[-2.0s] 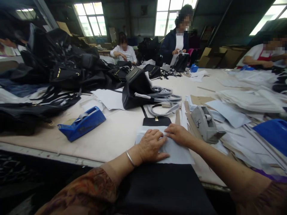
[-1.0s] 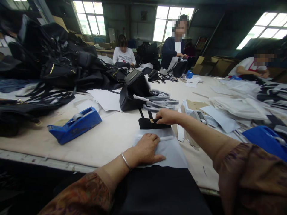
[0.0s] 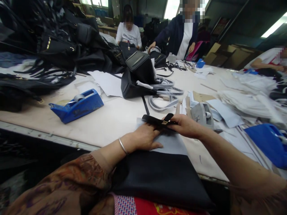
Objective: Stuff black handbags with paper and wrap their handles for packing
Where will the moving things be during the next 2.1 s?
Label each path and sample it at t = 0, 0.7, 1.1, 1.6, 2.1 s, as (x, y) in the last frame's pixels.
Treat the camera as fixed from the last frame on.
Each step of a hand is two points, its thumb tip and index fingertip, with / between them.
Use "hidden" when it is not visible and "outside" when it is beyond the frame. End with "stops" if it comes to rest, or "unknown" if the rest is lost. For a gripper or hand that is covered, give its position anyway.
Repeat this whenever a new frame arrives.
white paper sheet: (170, 144) (147, 141) (144, 144) (144, 145) (141, 145)
left hand: (162, 147)/(164, 130) (140, 144)/(133, 136) (143, 147)/(142, 145) (142, 148)/(146, 143) (145, 139)/(145, 142)
right hand: (169, 126)/(161, 123) (158, 137)/(158, 136) (159, 136)/(162, 143) (159, 140)/(161, 147) (158, 155)/(153, 147)

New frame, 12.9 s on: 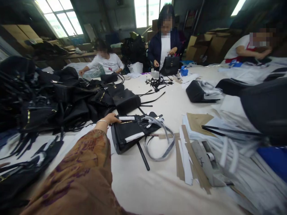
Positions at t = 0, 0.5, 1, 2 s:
black handbag with gold zipper and wrapped straps: (132, 131) (133, 149) (156, 202) outside
left hand: (121, 123)/(119, 119) (118, 140)/(114, 137) (121, 214)/outside outside

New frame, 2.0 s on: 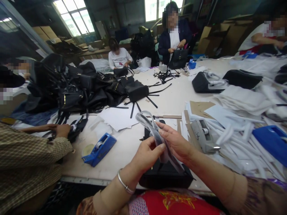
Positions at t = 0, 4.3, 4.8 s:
black handbag with gold zipper and wrapped straps: (164, 164) (164, 150) (160, 156)
white foam sheet: hidden (192, 84) (165, 130)
left hand: (167, 147)/(166, 143) (154, 152)/(144, 147) (147, 155)/(143, 152)
right hand: (158, 131)/(154, 124) (199, 110)/(196, 108) (177, 151)/(175, 146)

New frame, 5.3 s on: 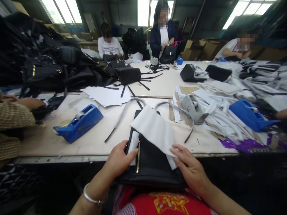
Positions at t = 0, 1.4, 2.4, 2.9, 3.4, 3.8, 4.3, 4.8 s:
black handbag with gold zipper and wrapped straps: (152, 158) (154, 159) (152, 159) (157, 161) (158, 172) (155, 164) (155, 161) (152, 160)
white foam sheet: (153, 130) (143, 117) (154, 151) (161, 152) (158, 153) (157, 155) (157, 154) (152, 156)
left hand: (137, 148)/(133, 143) (130, 121)/(124, 117) (132, 137)/(133, 141) (137, 152)/(132, 149) (138, 184)/(131, 178) (130, 150)/(129, 153) (132, 147)/(128, 152) (119, 133)/(116, 136)
right hand: (175, 158)/(170, 150) (177, 158)/(176, 139) (173, 146)/(176, 137) (180, 151)/(178, 151) (177, 151)/(178, 153) (180, 158)/(181, 162) (175, 159)/(181, 167) (176, 154)/(184, 163)

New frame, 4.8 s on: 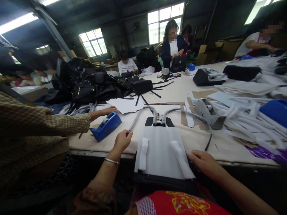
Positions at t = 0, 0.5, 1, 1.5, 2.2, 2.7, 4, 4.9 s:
left hand: (133, 133)/(131, 136) (127, 115)/(126, 114) (180, 188)/(185, 186) (154, 125)/(156, 123) (155, 124)/(154, 123) (153, 123)/(153, 123) (155, 122)/(154, 123) (154, 124)/(154, 125)
right hand: (186, 154)/(195, 163) (187, 149)/(190, 155) (211, 131)/(185, 126) (206, 153)/(203, 152) (241, 78)/(240, 64) unknown

